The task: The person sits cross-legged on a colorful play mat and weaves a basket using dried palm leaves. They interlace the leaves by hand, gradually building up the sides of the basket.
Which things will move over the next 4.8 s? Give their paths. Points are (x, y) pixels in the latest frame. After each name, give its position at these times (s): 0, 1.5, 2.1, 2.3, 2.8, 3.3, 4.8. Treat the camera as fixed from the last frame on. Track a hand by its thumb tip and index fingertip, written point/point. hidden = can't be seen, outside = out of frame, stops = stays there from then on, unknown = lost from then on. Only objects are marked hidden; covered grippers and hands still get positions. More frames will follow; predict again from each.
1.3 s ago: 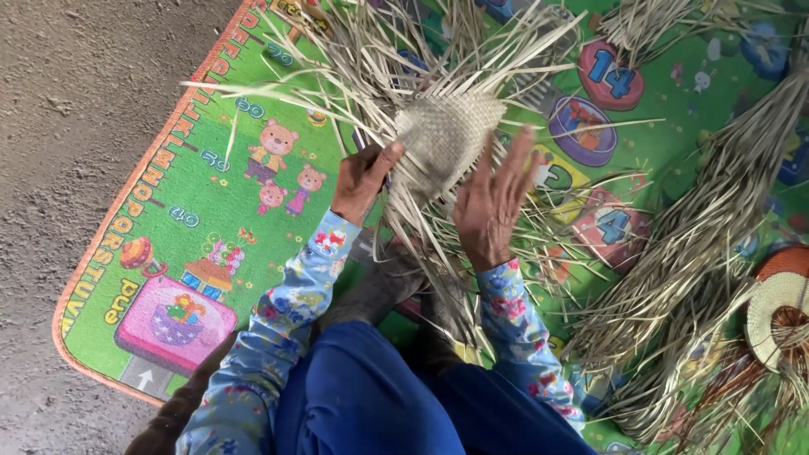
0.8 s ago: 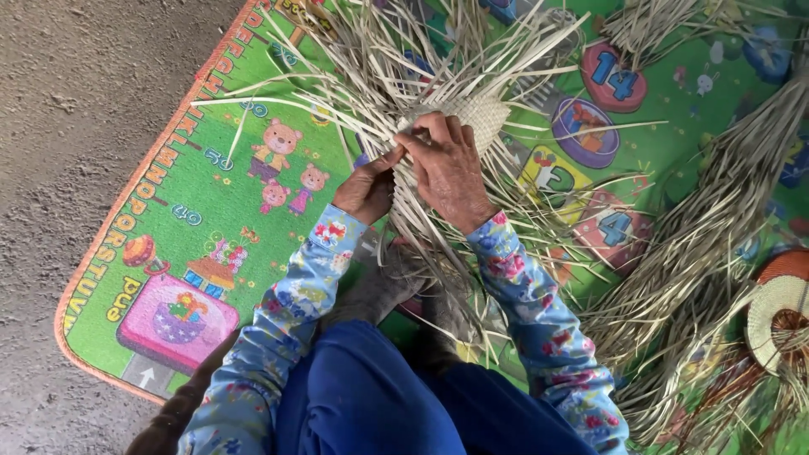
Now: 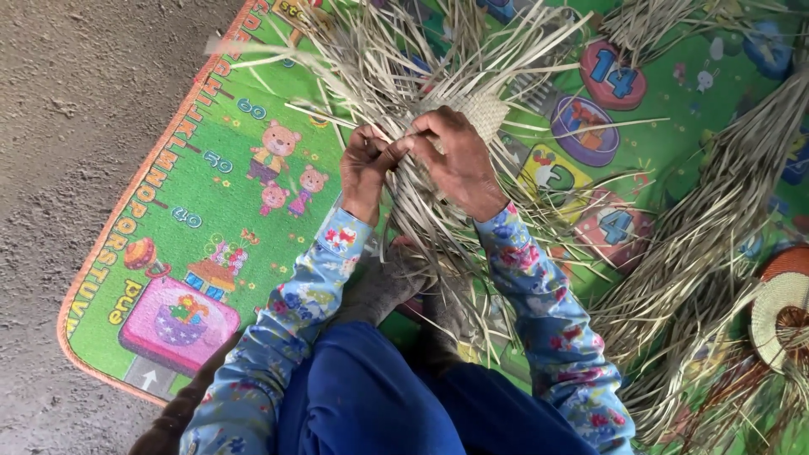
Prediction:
left hand: (415, 137)/(389, 128) (399, 162)/(402, 160) (402, 157)/(415, 162) (410, 157)/(407, 155) (399, 157)/(409, 155) (410, 158)/(420, 161) (404, 156)/(408, 158)
right hand: (409, 137)/(408, 134) (436, 169)/(414, 139) (405, 143)/(400, 145) (407, 145)/(401, 145) (415, 154)/(405, 151) (413, 141)/(395, 124) (412, 147)/(415, 142)

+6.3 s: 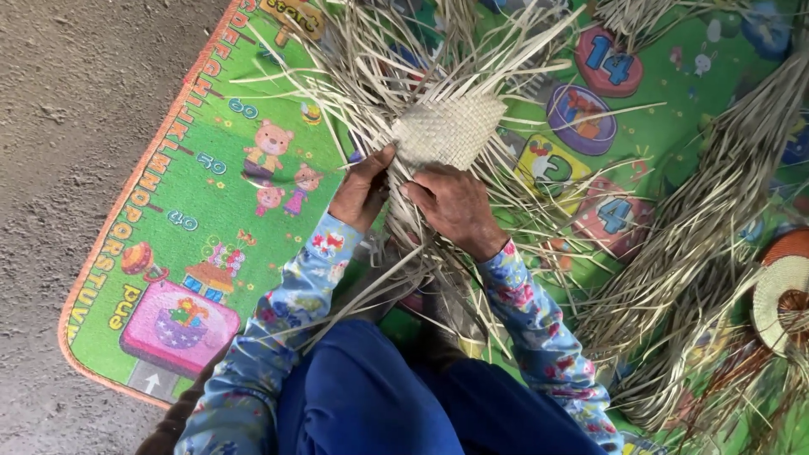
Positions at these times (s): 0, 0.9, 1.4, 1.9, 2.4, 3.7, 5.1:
left hand: (392, 148)/(396, 162) (410, 138)/(395, 138) (417, 136)/(412, 147) (380, 192)/(377, 195) (390, 147)/(393, 157) (393, 157)/(397, 165) (394, 152)/(402, 159)
right hand: (403, 188)/(418, 192) (414, 153)/(405, 131) (353, 200)/(350, 191) (420, 144)/(402, 133) (429, 153)/(405, 140) (385, 141)/(390, 147) (372, 140)/(377, 133)

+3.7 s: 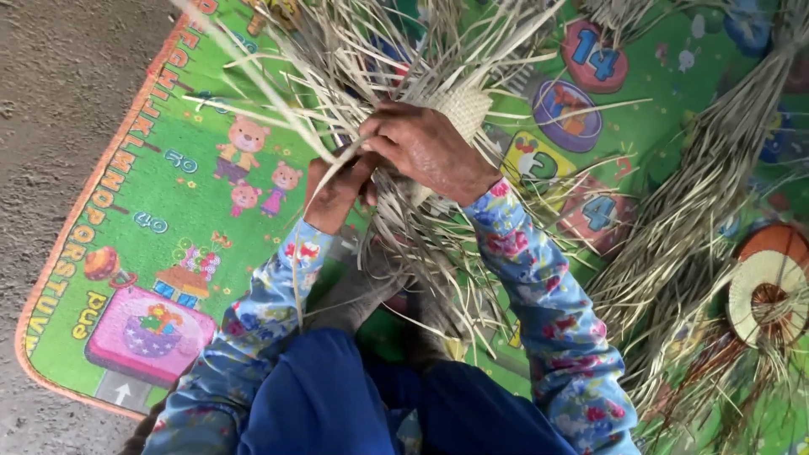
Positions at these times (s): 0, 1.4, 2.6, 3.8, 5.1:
left hand: (372, 158)/(377, 166) (373, 153)/(382, 159) (369, 148)/(372, 147) (387, 138)/(393, 141) (373, 231)/(339, 147)
right hand: (362, 143)/(368, 149) (349, 140)/(354, 133) (369, 185)/(371, 148) (405, 145)/(376, 131) (418, 172)/(425, 183)

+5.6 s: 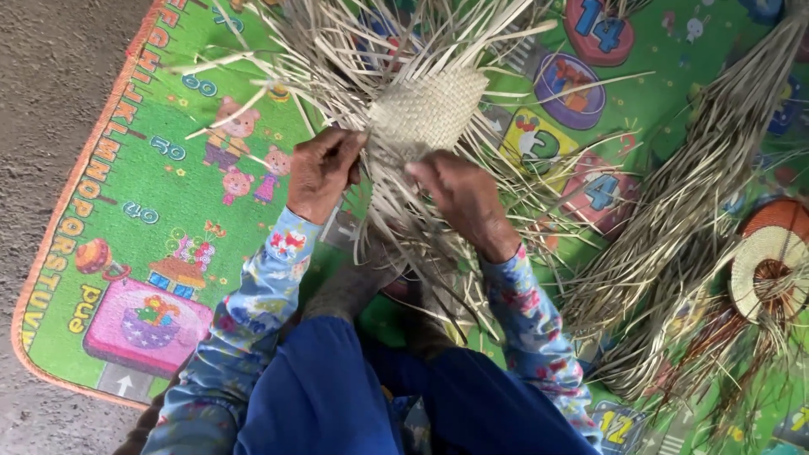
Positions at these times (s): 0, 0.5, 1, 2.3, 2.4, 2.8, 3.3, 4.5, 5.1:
partly woven palm-leaf basket: (422, 119) (429, 116) (433, 117) (434, 123) (434, 123) (430, 120) (430, 126) (435, 127) (439, 121)
left hand: (363, 136)/(366, 145) (370, 144)/(373, 150) (376, 142)/(381, 143) (371, 143)/(383, 139) (369, 145)/(381, 135) (370, 134)/(381, 151) (380, 138)/(377, 151) (355, 113)/(348, 124) (390, 124)/(384, 150)
right hand: (413, 169)/(416, 175) (380, 135)/(374, 127) (379, 116)/(370, 123) (376, 130)/(364, 99) (374, 135)/(376, 124) (384, 140)/(374, 137) (363, 110)/(373, 118) (390, 169)/(404, 177) (386, 176)/(412, 167)

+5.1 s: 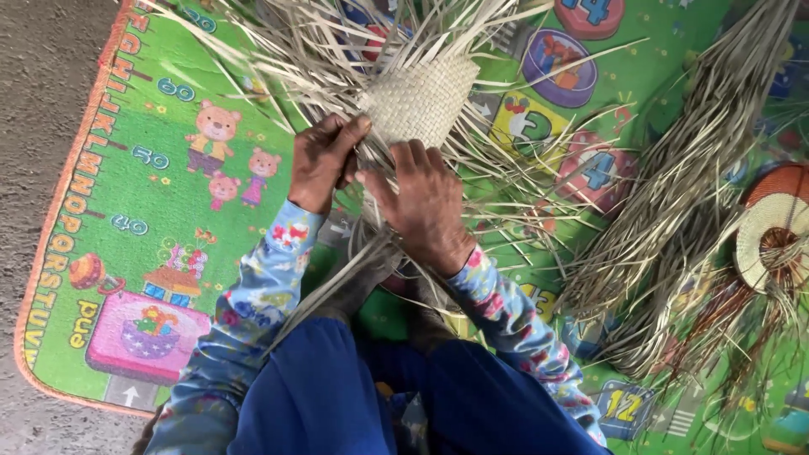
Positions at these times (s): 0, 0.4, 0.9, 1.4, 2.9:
partly woven palm-leaf basket: (415, 109) (411, 65) (417, 55) (419, 57) (399, 76)
left hand: (363, 116)/(360, 143) (361, 73)/(352, 100) (376, 82)/(376, 97) (374, 56)/(381, 65) (339, 140)/(327, 123)
right hand: (363, 170)/(390, 159) (379, 187)/(409, 152) (409, 202)/(465, 105) (407, 167)/(452, 113) (423, 180)/(423, 179)

